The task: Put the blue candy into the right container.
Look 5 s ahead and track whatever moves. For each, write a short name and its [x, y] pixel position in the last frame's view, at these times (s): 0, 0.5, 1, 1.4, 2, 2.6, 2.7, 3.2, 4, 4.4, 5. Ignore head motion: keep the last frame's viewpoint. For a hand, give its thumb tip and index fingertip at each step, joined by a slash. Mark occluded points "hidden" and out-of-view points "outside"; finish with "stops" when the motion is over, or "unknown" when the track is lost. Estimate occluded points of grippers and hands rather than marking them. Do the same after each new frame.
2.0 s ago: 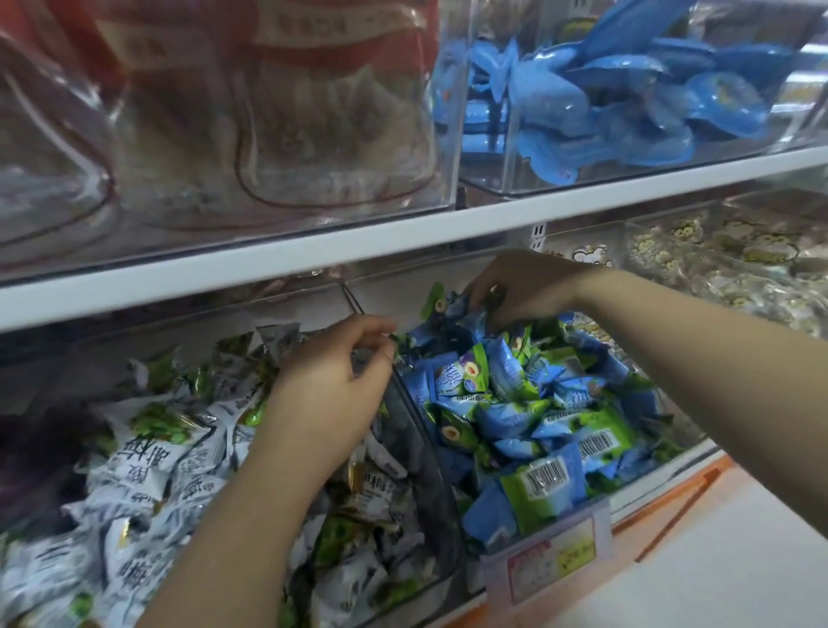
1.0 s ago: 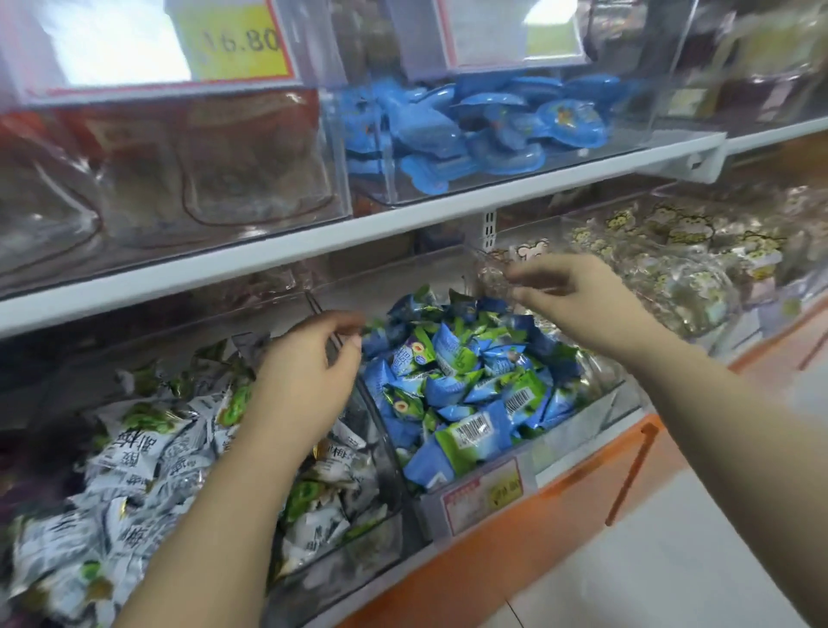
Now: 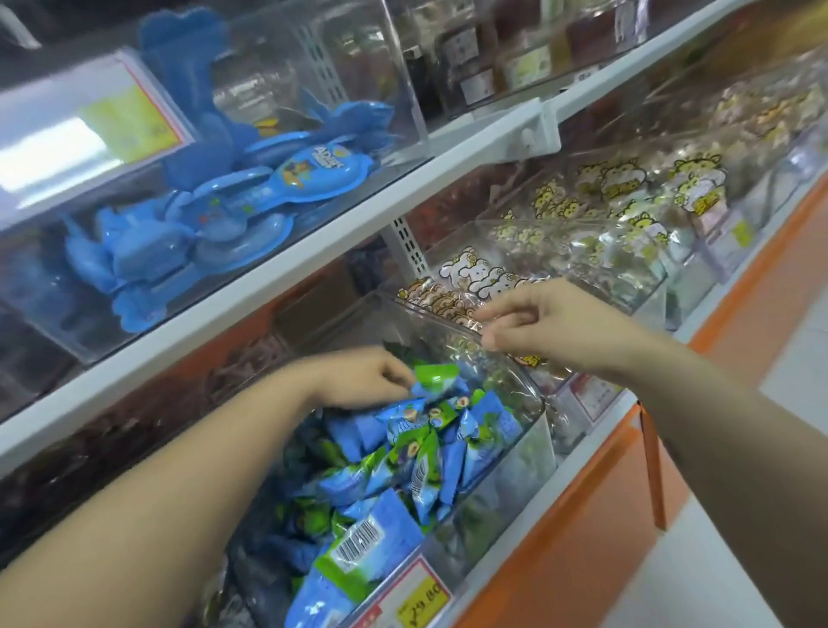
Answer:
white and green wrapped candy: hidden hidden hidden hidden hidden hidden hidden [428, 372] [50, 564] hidden hidden
blue and green candy packet with barcode: [361, 548] [361, 548] [361, 548] [361, 548] [361, 548] [361, 548] [361, 548] [361, 548] hidden hidden [345, 569]
left hand: [413, 395]/[404, 404] [332, 384]/[356, 378] [470, 413]/[460, 378] [406, 458]/[433, 407] [468, 414]/[464, 387] [427, 364]/[430, 360] [428, 368]/[425, 362] [429, 376]/[422, 361] [7, 550]/[24, 542] outside [250, 491]/[255, 442]
right hand: [478, 338]/[467, 319] [479, 337]/[468, 317] [479, 338]/[467, 320] [476, 340]/[469, 317] [482, 337]/[466, 317] [477, 341]/[463, 318] [478, 342]/[464, 320] [477, 343]/[464, 319] [195, 550]/[185, 497] [189, 553]/[181, 512] [356, 559]/[344, 512]

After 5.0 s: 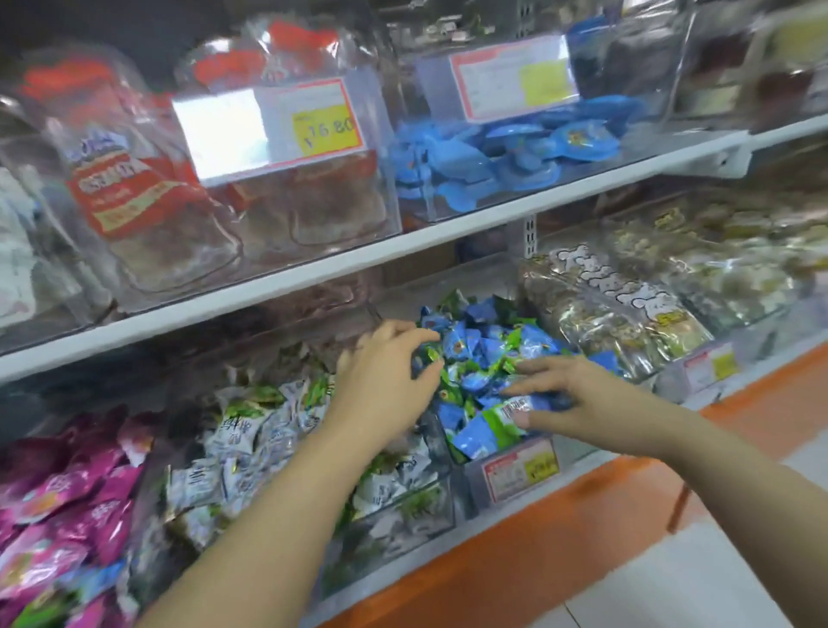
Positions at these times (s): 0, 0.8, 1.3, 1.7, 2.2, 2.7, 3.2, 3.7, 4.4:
blue and green candy packet with barcode: [502, 422] [511, 309] [538, 306] [538, 306] hidden hidden hidden hidden hidden
blue and green wrapped candy: hidden hidden hidden [449, 389] [467, 334] [436, 334] [436, 334] hidden hidden
left hand: [440, 353]/[440, 324] [421, 343]/[430, 327] [411, 344]/[421, 327] [410, 347]/[422, 331] stops
right hand: [507, 420]/[492, 393] [497, 315]/[507, 301] [446, 427]/[416, 390] [458, 388]/[450, 372] [481, 334]/[480, 318] [463, 457]/[463, 443] [506, 416]/[487, 414] [446, 408]/[418, 378] [439, 414]/[447, 416]

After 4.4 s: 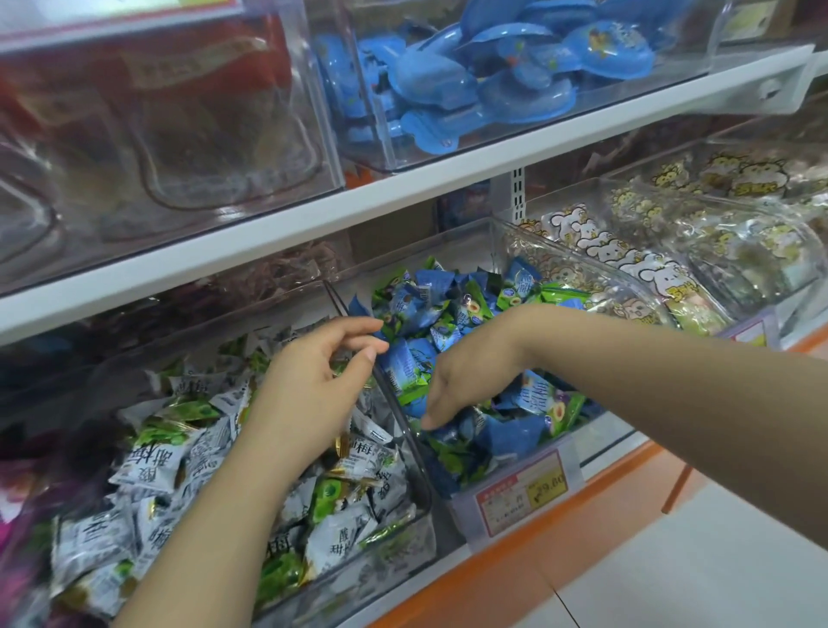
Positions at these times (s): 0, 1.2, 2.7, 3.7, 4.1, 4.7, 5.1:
white and green wrapped candy: hidden hidden hidden hidden hidden [583, 362] [563, 356]
blue and green wrapped candy: hidden hidden hidden [495, 357] [458, 370] [488, 413] [488, 413]
left hand: [377, 344]/[395, 328] [376, 342]/[393, 320] [600, 335]/[617, 317] [521, 365]/[536, 348] [477, 376]/[489, 356] [580, 352]/[584, 353] [573, 375]/[569, 341]
right hand: [415, 425]/[427, 422] [450, 351]/[417, 349] [652, 306]/[625, 283] [656, 312]/[628, 297] [655, 315]/[628, 300] [656, 315]/[627, 294] [656, 307]/[628, 291]

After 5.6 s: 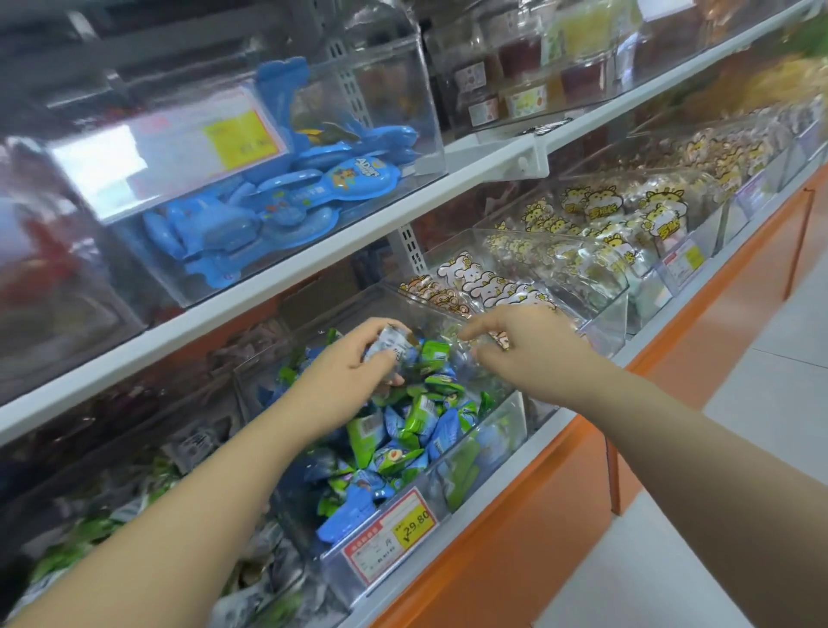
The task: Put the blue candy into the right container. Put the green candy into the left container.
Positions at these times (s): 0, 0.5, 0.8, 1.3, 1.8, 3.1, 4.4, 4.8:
blue and green wrapped candy: hidden hidden hidden [366, 473] [363, 396] hidden hidden hidden
left hand: [393, 348]/[417, 333] [140, 510]/[166, 458] [166, 533]/[175, 467] [297, 474]/[322, 461] [293, 473]/[308, 466] [289, 467]/[304, 464] [447, 431]/[466, 431] [397, 428]/[413, 435]
right hand: [475, 343]/[456, 336] [346, 459]/[332, 461] [322, 479]/[345, 510] [363, 495]/[357, 471] [357, 421]/[342, 412] [352, 405]/[338, 409] [531, 392]/[487, 398] [539, 385]/[494, 394]

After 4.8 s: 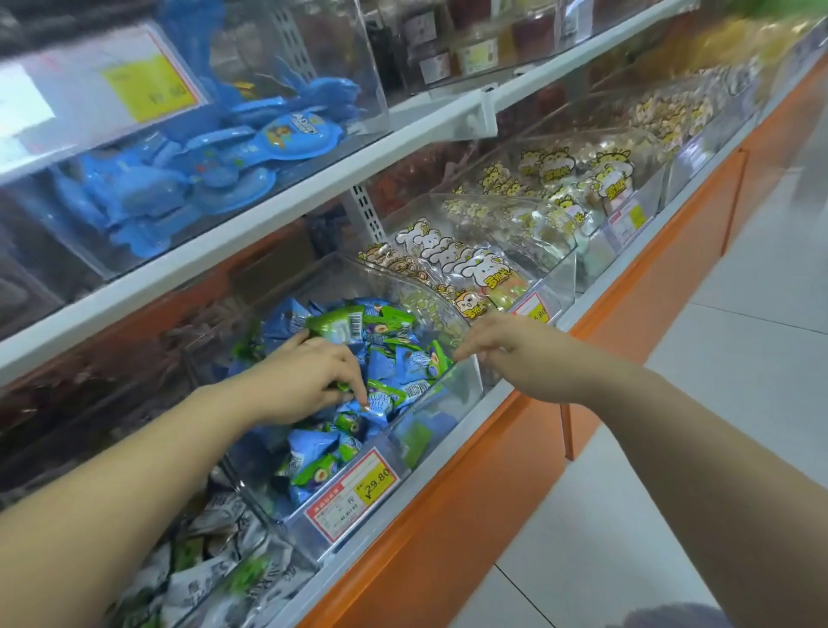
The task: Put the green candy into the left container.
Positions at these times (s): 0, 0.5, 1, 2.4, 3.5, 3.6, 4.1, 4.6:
dark green wrapped candy: hidden hidden hidden [245, 377] outside outside hidden hidden
left hand: [357, 394]/[373, 400] [443, 344]/[460, 342] [404, 396]/[407, 403] [227, 350]/[216, 391] outside outside outside outside
right hand: [489, 344]/[448, 355] [484, 315]/[446, 318] [486, 322]/[455, 324] [399, 333]/[381, 333] outside outside outside [118, 529]/[113, 514]

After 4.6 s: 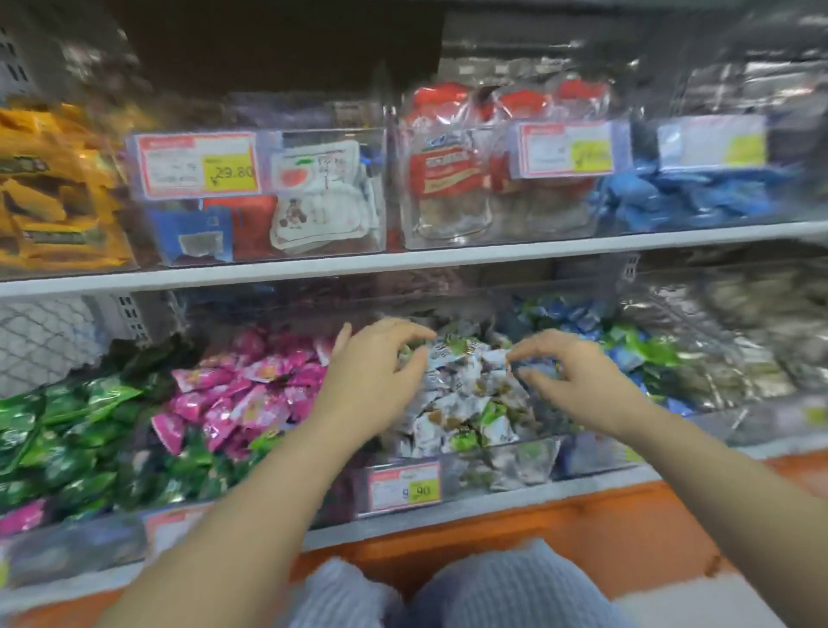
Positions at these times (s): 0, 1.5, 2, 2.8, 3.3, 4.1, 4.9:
left hand: [424, 343]/[437, 331] [546, 332]/[555, 330] stops
right hand: [516, 368]/[503, 359] [572, 372]/[554, 342] [574, 325]/[593, 333] [592, 396]/[561, 394] [612, 372]/[594, 343] [579, 393]/[552, 356] [583, 416]/[590, 415]

